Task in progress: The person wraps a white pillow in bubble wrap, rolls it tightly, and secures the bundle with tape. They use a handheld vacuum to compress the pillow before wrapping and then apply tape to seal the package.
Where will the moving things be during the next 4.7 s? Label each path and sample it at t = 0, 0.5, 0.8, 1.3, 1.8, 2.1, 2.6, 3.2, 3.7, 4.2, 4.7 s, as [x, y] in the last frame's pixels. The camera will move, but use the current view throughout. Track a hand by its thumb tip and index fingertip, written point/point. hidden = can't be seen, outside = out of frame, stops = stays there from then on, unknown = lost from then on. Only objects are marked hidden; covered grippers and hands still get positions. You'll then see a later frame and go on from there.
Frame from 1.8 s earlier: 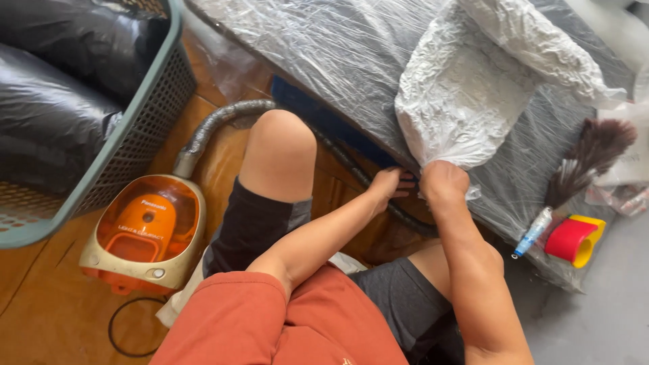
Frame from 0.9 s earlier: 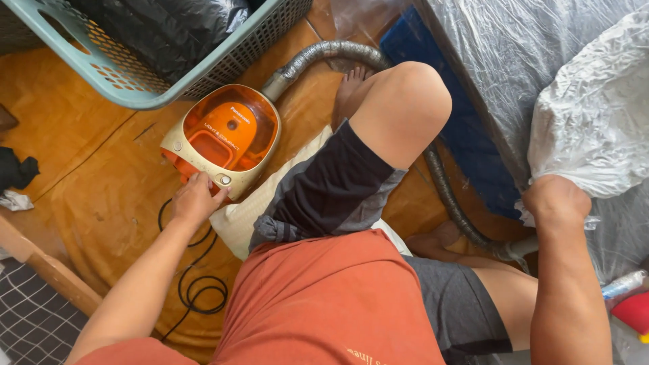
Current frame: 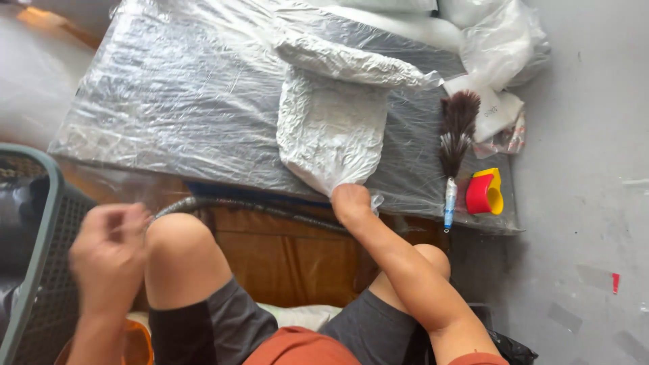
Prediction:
white pillow compressed in plastic bag: [335, 112] [338, 113] [341, 108] [328, 71] [360, 105] [361, 104] [331, 87] [320, 101] [320, 105] [325, 105] [328, 98]
left hand: [137, 209]/[134, 215] [303, 118]/[279, 135] [323, 99]/[305, 118] [354, 105]/[323, 93] [314, 99]/[307, 114] [333, 93]/[327, 97] [402, 158]/[388, 105] [373, 158]/[364, 133] [289, 125]/[265, 138] [301, 125]/[282, 131] [402, 166]/[386, 119]
right hand: [344, 198]/[339, 202] [345, 204]/[345, 211] [360, 209]/[361, 212] [341, 196]/[343, 204] [345, 177]/[340, 187] [346, 183]/[346, 192] [331, 178]/[331, 184] [333, 199]/[337, 209] [348, 191]/[354, 198] [366, 192]/[370, 194] [343, 186]/[340, 187]

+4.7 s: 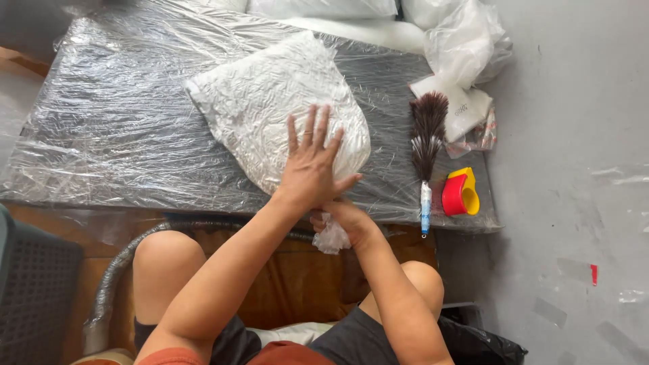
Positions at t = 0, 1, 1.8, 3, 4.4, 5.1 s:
white pillow compressed in plastic bag: [282, 114] [307, 82] [311, 121] [310, 123] [307, 126] [313, 125]
left hand: [363, 178]/[343, 130] [382, 149]/[339, 88] [354, 186]/[345, 152] [311, 214]/[307, 218] [313, 218]/[315, 221] [315, 218]/[315, 220]
right hand: [309, 201]/[306, 203] [305, 206]/[307, 200] [313, 212]/[320, 213] [310, 217]/[312, 222] [311, 245]/[315, 224] [303, 258]/[311, 227]

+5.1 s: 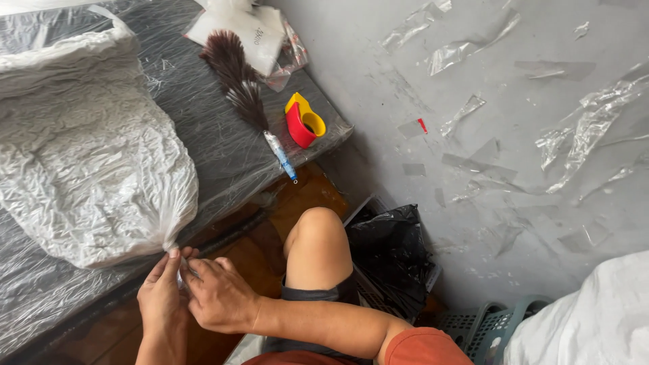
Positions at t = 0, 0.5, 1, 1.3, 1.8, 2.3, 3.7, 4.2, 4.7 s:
white pillow compressed in plastic bag: [86, 157] [100, 153] [95, 157] [94, 156] [97, 152] [85, 151] [150, 220] hidden hidden
strip of clear tape: [585, 237] [585, 237] [585, 237] [585, 237] [585, 237] [585, 237] [585, 237] [589, 232] [562, 225]
left hand: [178, 249]/[181, 249] [172, 251]/[175, 251] [175, 252]/[176, 249] [173, 255]/[169, 259] [185, 253]/[174, 259] [176, 256]/[187, 260] [139, 265]/[151, 253] unknown
right hand: [192, 297]/[179, 262] [183, 264]/[196, 260] [191, 278]/[183, 267] [192, 269]/[186, 266] [191, 293]/[184, 259] [203, 296]/[191, 283] [521, 233]/[501, 234] [577, 240]/[593, 244] [569, 244]/[566, 243]

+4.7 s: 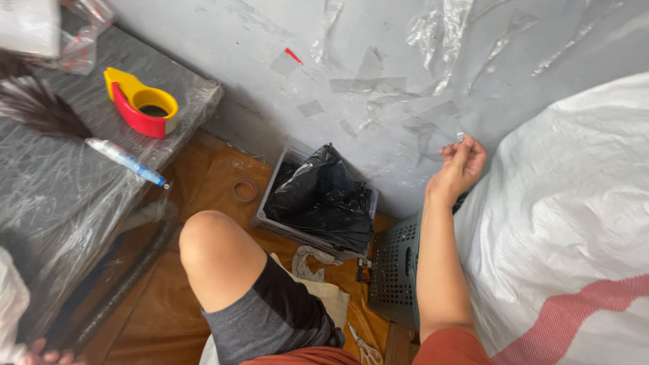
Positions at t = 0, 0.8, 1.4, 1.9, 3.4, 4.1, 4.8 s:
strip of clear tape: [452, 131] outside [14, 348] [15, 348] [50, 356] [72, 321] hidden
right hand: [468, 141]/[466, 140] outside/[6, 352] [21, 320]/[38, 312] [52, 303]/[50, 300] [84, 341]/[81, 343] [122, 305]/[142, 296] [108, 297]/[94, 303]

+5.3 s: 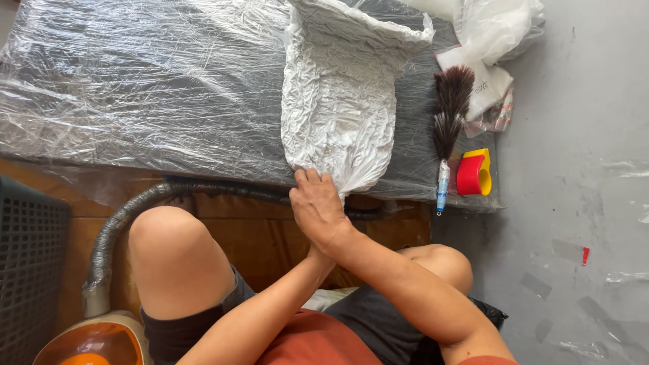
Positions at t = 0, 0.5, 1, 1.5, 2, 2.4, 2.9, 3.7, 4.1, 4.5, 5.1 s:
white pillow compressed in plastic bag: [342, 96] [335, 98] [338, 107] [339, 115] [338, 114] [338, 114] [337, 116] stops
strip of clear tape: hidden [328, 195] [367, 201] [364, 211] [366, 207] [368, 209] [366, 208] [366, 207] [366, 209] stops
left hand: [321, 186]/[330, 183] [332, 201]/[340, 206] [340, 208]/[348, 203] [345, 198]/[346, 205] [348, 202]/[345, 209] stops
right hand: [328, 208]/[314, 191] [319, 187]/[316, 188] [396, 199]/[389, 198] [384, 221]/[379, 215] [391, 217]/[393, 199] [389, 212]/[388, 209] [393, 210]/[391, 210] [391, 213]/[393, 211] [391, 215]/[393, 215] stops

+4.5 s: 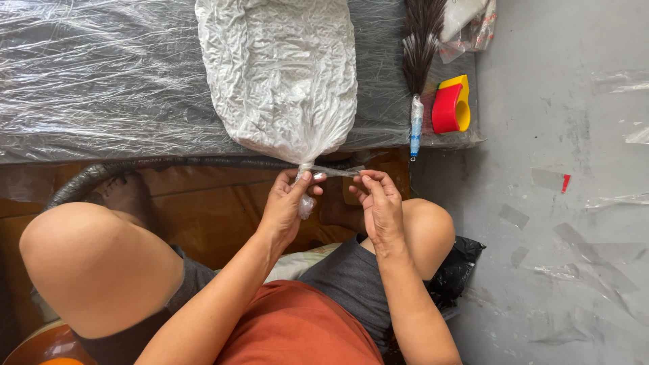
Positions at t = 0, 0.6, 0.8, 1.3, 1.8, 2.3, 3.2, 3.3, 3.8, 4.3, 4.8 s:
white pillow compressed in plastic bag: [280, 69] [279, 68] [279, 70] [278, 69] [279, 67] [278, 68] [279, 69] [279, 67] [276, 57] [281, 65] [282, 55]
strip of clear tape: [337, 171] [338, 172] [338, 172] [335, 171] [331, 173] [329, 173] [312, 172] [311, 171] [291, 173] [284, 169] [303, 168]
right hand: [366, 177]/[363, 173] [367, 174]/[368, 171] [368, 175]/[366, 170] [365, 177]/[354, 167] [352, 178]/[349, 176] [354, 175]/[341, 176] [313, 170]/[318, 182] [305, 171]/[311, 182] [302, 169]/[300, 177] [322, 175]/[326, 167] [314, 160]/[309, 155]

